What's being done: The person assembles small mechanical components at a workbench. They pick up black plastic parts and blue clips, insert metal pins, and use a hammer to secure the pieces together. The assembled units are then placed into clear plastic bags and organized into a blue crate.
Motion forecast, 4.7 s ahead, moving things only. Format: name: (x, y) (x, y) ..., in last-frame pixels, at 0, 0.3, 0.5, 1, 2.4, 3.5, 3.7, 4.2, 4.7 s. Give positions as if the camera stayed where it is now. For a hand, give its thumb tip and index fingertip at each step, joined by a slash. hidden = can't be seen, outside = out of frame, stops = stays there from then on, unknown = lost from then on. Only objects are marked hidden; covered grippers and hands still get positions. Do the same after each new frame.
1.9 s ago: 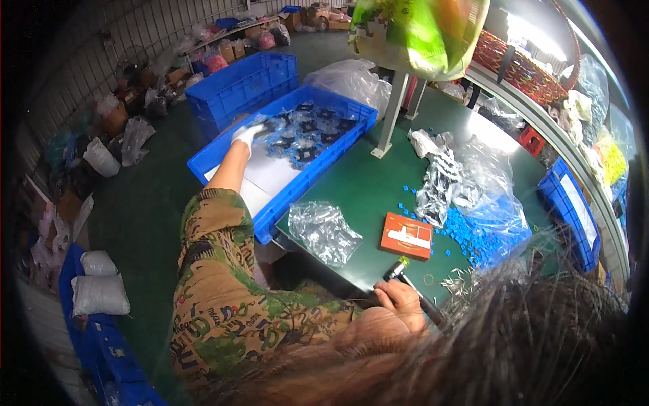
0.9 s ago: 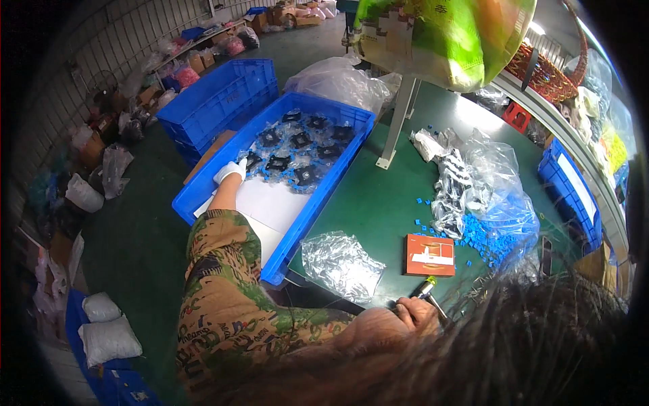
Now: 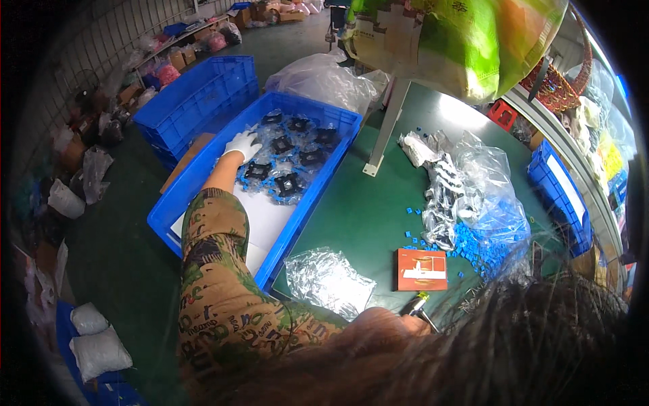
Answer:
small clear plastic bag: hidden hidden hidden hidden hidden (346, 286) (344, 285) (346, 294) (352, 311)
black X-shaped bracket: hidden hidden hidden hidden hidden (346, 286) (344, 285) (346, 295) (352, 314)
left hand: (259, 145)/(254, 134) (258, 145)/(254, 130) (258, 146)/(258, 125) (258, 148)/(260, 135) (238, 145)/(238, 133) (219, 231)/(216, 220) (216, 228)/(214, 219) (190, 219)/(189, 211) (339, 314)/(344, 311)
right hand: (390, 325)/(392, 323) (390, 323)/(391, 318) (390, 324)/(391, 319) (388, 323)/(390, 319) (389, 325)/(389, 319) (386, 317)/(388, 310) (358, 312)/(363, 301) (368, 323)/(369, 320) (380, 346)/(375, 341)

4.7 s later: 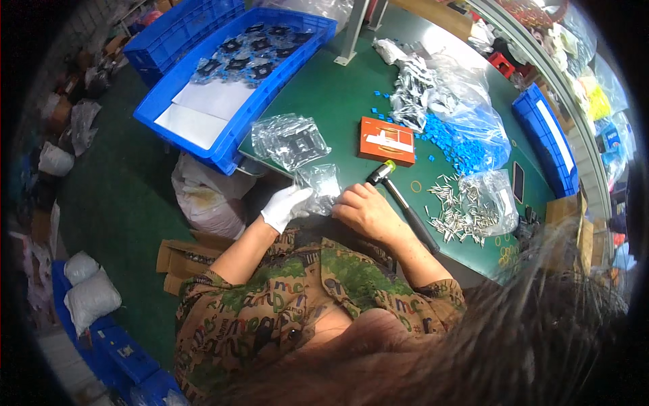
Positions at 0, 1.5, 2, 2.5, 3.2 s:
small clear plastic bag: (318, 187) (456, 97) hidden hidden hidden
black X-shaped bracket: (318, 191) (344, 172) (340, 170) (358, 199) (363, 224)
left hand: (306, 191)/(312, 190) (345, 174)/(345, 168) (341, 170)/(342, 165) (353, 192)/(363, 187) (368, 225)/(377, 224)
right hand: (345, 219)/(339, 212) (463, 107)/(465, 109) (463, 120)/(471, 110) (445, 221)/(446, 213) (429, 202)/(429, 196)

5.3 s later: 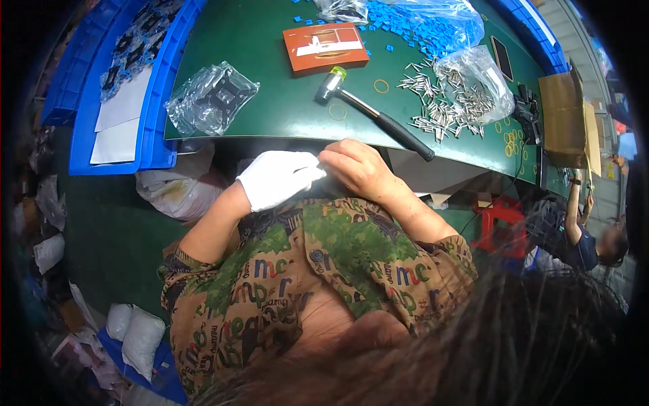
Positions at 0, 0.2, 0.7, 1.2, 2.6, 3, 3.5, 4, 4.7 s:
small blue clip: hidden hidden hidden hidden hidden (389, 54) (382, 52) (344, 144) (334, 181)
left hand: (316, 174)/(312, 176) (317, 177)/(313, 177) (321, 168)/(316, 176) (314, 178)/(310, 174) (317, 170)/(312, 173) (319, 175)/(316, 175) (322, 179)/(318, 178) (323, 189)/(322, 184) (330, 192)/(321, 190)
right hand: (330, 169)/(323, 157) (331, 172)/(324, 161) (329, 163)/(326, 153) (325, 165)/(321, 155) (385, 46)/(385, 43) (393, 49)/(390, 45) (380, 51)/(393, 55) (351, 149)/(356, 145) (342, 185)/(350, 181)

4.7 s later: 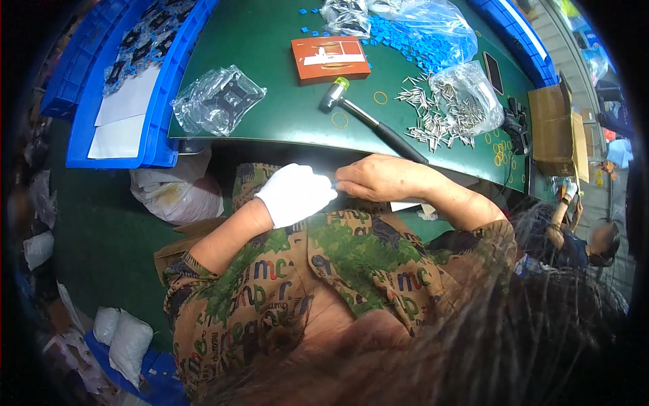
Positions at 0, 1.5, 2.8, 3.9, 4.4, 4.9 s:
black X-shaped bracket: hidden (317, 144) (313, 174) (312, 191) (311, 193) (308, 187)
small blue clip: (334, 186) (297, 180) hidden hidden hidden hidden
metal pin: hidden (400, 94) (311, 155) hidden hidden (313, 165)
left hand: (329, 196)/(320, 195) (309, 147)/(317, 127) (314, 167)/(322, 171) (309, 183)/(316, 188) (304, 188)/(313, 185) (310, 176)/(316, 183)
right hand: (342, 189)/(349, 186) (407, 98)/(408, 92) (328, 157)/(312, 147) (322, 172)/(313, 163) (320, 171)/(311, 165) (400, 48)/(397, 44)

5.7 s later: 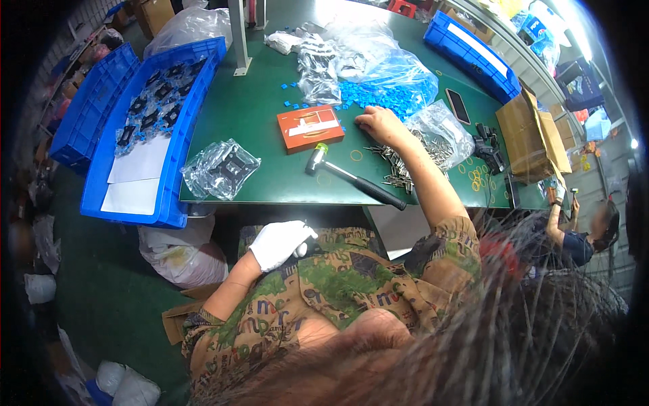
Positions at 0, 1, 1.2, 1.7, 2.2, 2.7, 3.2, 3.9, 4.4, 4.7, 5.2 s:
black X-shaped bracket: (304, 242) hidden hidden (307, 240) (308, 245) (314, 253) (292, 248) (303, 216) (309, 218) stops
small blue clip: hidden hidden (358, 125) (312, 219) (311, 231) hidden hidden (310, 239) (316, 243) (316, 243) (314, 249)
left hand: (304, 231)/(312, 240) (309, 242)/(312, 243) (310, 240)/(311, 243) (307, 236)/(303, 247) (309, 240)/(304, 251) (310, 254)/(311, 252) (291, 233)/(300, 246) (299, 212)/(305, 197) (304, 215)/(312, 202) (306, 217)/(315, 205) (310, 213)/(316, 206)
right hand: (362, 126)/(359, 121) (360, 125)/(367, 122) (359, 123)/(366, 123) (320, 222)/(320, 218) (317, 233)/(318, 229) (316, 242)/(321, 240) (316, 239)/(323, 245) (374, 153)/(374, 145) (379, 155)/(380, 147) (384, 156)/(387, 150) (382, 148)/(381, 141)

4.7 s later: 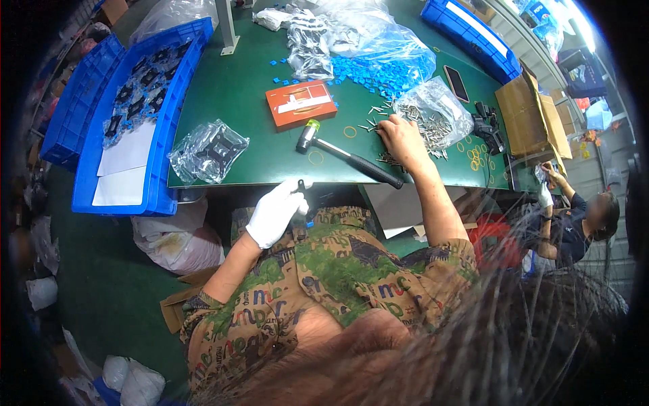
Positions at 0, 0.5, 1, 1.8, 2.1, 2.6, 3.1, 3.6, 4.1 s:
black X-shaped bracket: (303, 200) (305, 200) (308, 195) (300, 205) (297, 209) (303, 220) hidden hidden hidden
small blue clip: (309, 224) (308, 230) (309, 224) (298, 237) (293, 243) hidden hidden hidden hidden
metal pin: (376, 128) (371, 122) (324, 178) (305, 187) (298, 191) hidden hidden hidden hidden
left hand: (299, 197)/(308, 185) (303, 193)/(309, 185) (307, 189)/(310, 183) (304, 193)/(305, 183) (296, 203)/(302, 196) (299, 222)/(304, 220) stops
right hand: (380, 132)/(383, 127) (378, 124)/(376, 117) (330, 178)/(329, 168) (310, 189)/(311, 177) (313, 191)/(302, 179) (314, 208)/(301, 196) (313, 208)/(301, 198) (380, 94)/(379, 89) (367, 92)/(371, 89)

